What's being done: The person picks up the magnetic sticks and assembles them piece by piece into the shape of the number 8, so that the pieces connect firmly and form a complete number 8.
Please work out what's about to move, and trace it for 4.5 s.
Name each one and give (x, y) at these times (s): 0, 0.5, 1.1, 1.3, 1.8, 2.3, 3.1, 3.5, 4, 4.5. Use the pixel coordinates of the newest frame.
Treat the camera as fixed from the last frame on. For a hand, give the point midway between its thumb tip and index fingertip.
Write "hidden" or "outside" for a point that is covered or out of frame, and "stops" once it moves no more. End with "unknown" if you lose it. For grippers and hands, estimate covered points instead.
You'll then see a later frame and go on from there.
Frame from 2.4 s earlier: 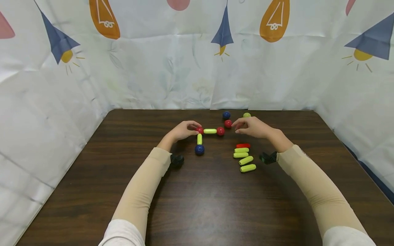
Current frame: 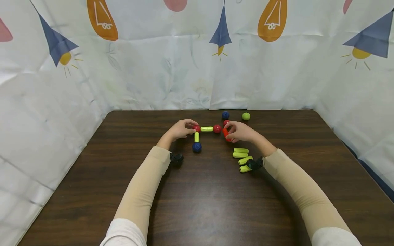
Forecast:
red magnetic stick: (227, 135) (224, 137) (221, 137) stops
right hand: (220, 134) (217, 136) (216, 135) (215, 136) (213, 137) (218, 133) (226, 123) stops

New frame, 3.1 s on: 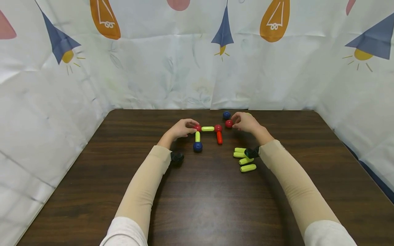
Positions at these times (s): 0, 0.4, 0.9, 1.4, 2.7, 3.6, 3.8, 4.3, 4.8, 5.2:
red magnetic ball: (228, 124) (229, 124) (229, 123) (231, 123) (227, 136) (223, 147) stops
right hand: (227, 123) (225, 123) (224, 124) (225, 124) (222, 139) (218, 150) stops

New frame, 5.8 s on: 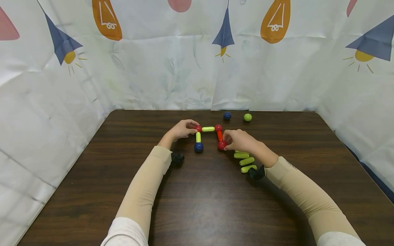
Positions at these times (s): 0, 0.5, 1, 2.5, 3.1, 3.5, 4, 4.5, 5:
yellow-green magnetic stick: (241, 152) (241, 152) (241, 152) (239, 147) (228, 141) (219, 139) (212, 140) (210, 143) (208, 147)
right hand: (219, 147) (224, 141) (234, 146) (237, 149) (226, 143) (217, 141) (209, 142) (206, 144) (205, 147)

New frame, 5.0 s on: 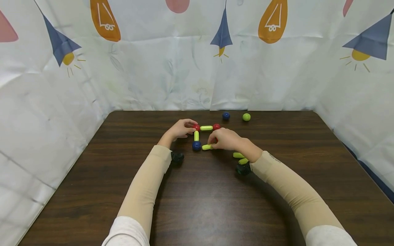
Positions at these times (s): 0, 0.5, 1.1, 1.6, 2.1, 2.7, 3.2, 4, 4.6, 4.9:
left hand: (190, 127) (190, 127) (190, 127) (190, 127) (190, 126) (190, 129) (191, 134) stops
right hand: (204, 147) (203, 148) (206, 143) (222, 126) (236, 117) (242, 115) (243, 116) (240, 125) (232, 149) (231, 154)

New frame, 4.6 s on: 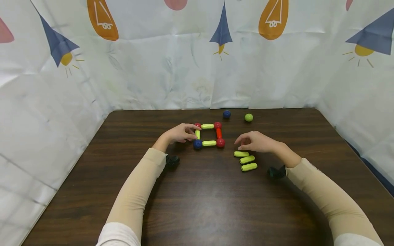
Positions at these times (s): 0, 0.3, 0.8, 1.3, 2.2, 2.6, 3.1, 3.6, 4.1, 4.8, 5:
yellow-green magnetic stick: (241, 154) (241, 155) (240, 154) (243, 147) (226, 147) (213, 152) (206, 154) (201, 153) stops
right hand: (232, 148) (231, 153) (233, 156) (236, 148) (218, 146) (205, 150) (197, 150) (195, 152) (193, 152) (201, 151) (225, 159)

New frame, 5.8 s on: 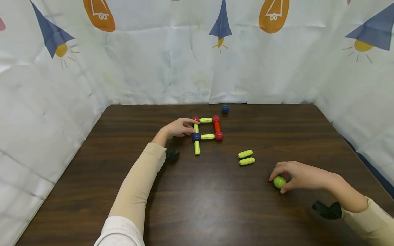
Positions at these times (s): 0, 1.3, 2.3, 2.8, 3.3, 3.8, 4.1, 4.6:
green magnetic ball: (280, 182) (253, 158) (213, 154) (200, 155) (196, 160) stops
right hand: (270, 191) (244, 164) (204, 159) (192, 160) (187, 166) (189, 167) (189, 165) (189, 164)

